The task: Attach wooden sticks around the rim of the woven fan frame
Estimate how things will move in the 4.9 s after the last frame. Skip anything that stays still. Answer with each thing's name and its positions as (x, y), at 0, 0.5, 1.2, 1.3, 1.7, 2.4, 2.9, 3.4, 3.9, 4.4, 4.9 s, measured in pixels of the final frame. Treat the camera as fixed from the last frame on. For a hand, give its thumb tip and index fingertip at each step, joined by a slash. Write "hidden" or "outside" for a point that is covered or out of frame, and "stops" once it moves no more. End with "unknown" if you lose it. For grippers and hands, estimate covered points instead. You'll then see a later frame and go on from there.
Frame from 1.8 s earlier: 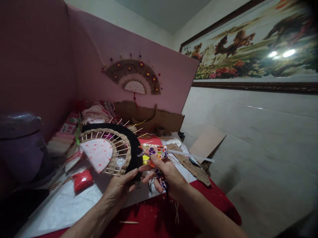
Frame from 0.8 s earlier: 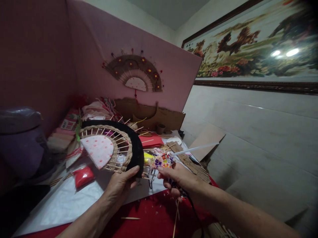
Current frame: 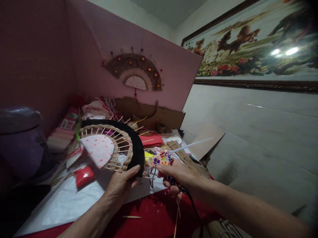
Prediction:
floral hot glue gun: (163, 161) (163, 162) (163, 161) (163, 162) (163, 162) (165, 162) (174, 159) (183, 160) (189, 161) (192, 163) (192, 163)
right hand: (156, 164)/(160, 175) (157, 164)/(158, 176) (157, 163)/(159, 175) (157, 163)/(159, 175) (158, 163)/(161, 177) (160, 161)/(161, 175) (171, 156)/(168, 168) unknown

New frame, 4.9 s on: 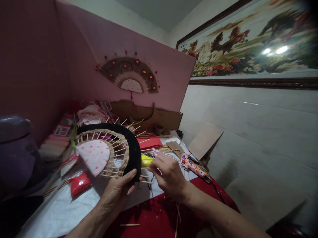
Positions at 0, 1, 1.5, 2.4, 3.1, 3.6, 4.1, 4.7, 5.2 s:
right hand: (151, 168)/(152, 171) (150, 171)/(152, 173) (149, 157)/(140, 172) (148, 160)/(142, 161) (139, 171)/(140, 161) (142, 166)/(140, 161) (139, 172)/(141, 160) (157, 152)/(154, 158) (156, 155)/(149, 169)

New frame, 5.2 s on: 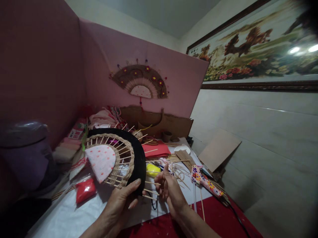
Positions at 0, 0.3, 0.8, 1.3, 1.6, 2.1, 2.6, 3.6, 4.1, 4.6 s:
left hand: (142, 180)/(141, 178) (141, 179)/(142, 181) (142, 180)/(142, 179) (142, 180)/(143, 183) (143, 180)/(143, 182) (142, 180)/(143, 185) (143, 181)/(143, 182) (143, 180)/(143, 183) (143, 181)/(143, 184) (143, 181)/(142, 180)
right hand: (164, 166)/(156, 181) (148, 182)/(152, 188) (151, 180)/(152, 186) stops

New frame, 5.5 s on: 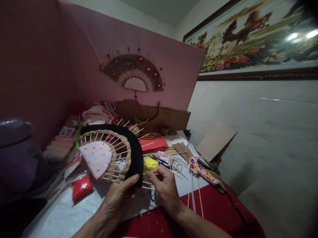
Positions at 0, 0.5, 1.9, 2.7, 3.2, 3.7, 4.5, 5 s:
floral hot glue gun: (201, 170) (201, 170) (201, 170) (201, 170) hidden hidden (207, 165) (224, 157)
left hand: (140, 176)/(139, 174) (141, 176)/(138, 170) (140, 176)/(137, 168) (139, 176)/(136, 166) (138, 176)/(136, 170) stops
right hand: (148, 171)/(150, 179) (148, 172)/(149, 178) (150, 170)/(151, 180) (159, 168)/(157, 174) (191, 160)/(187, 160) unknown

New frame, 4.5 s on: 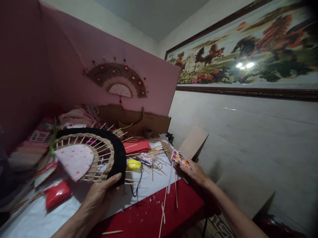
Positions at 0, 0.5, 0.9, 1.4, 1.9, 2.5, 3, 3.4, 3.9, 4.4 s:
floral hot glue gun: (181, 161) (191, 152) (163, 167) (151, 178) (147, 180) (144, 180) (143, 179) (146, 177) (144, 179) (156, 174)
right hand: (181, 164)/(184, 167) (193, 157)/(187, 163) (164, 175)/(169, 186) (150, 193)/(151, 197) (141, 189)/(144, 200) (138, 189)/(143, 192) (137, 187)/(143, 193) (141, 187)/(145, 193) (138, 188)/(142, 193) (151, 185)/(153, 190)

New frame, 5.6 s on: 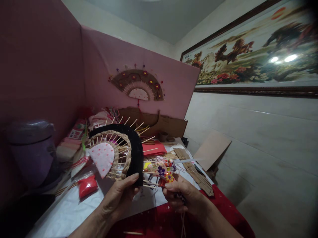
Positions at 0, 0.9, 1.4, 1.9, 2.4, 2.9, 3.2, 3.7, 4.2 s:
right hand: (167, 186)/(167, 187) (168, 189)/(169, 190) (168, 189)/(173, 192) (167, 189)/(174, 195) (167, 189)/(173, 196) (168, 189)/(173, 196) (166, 188)/(173, 198) (166, 189)/(170, 196) (166, 191)/(165, 195)

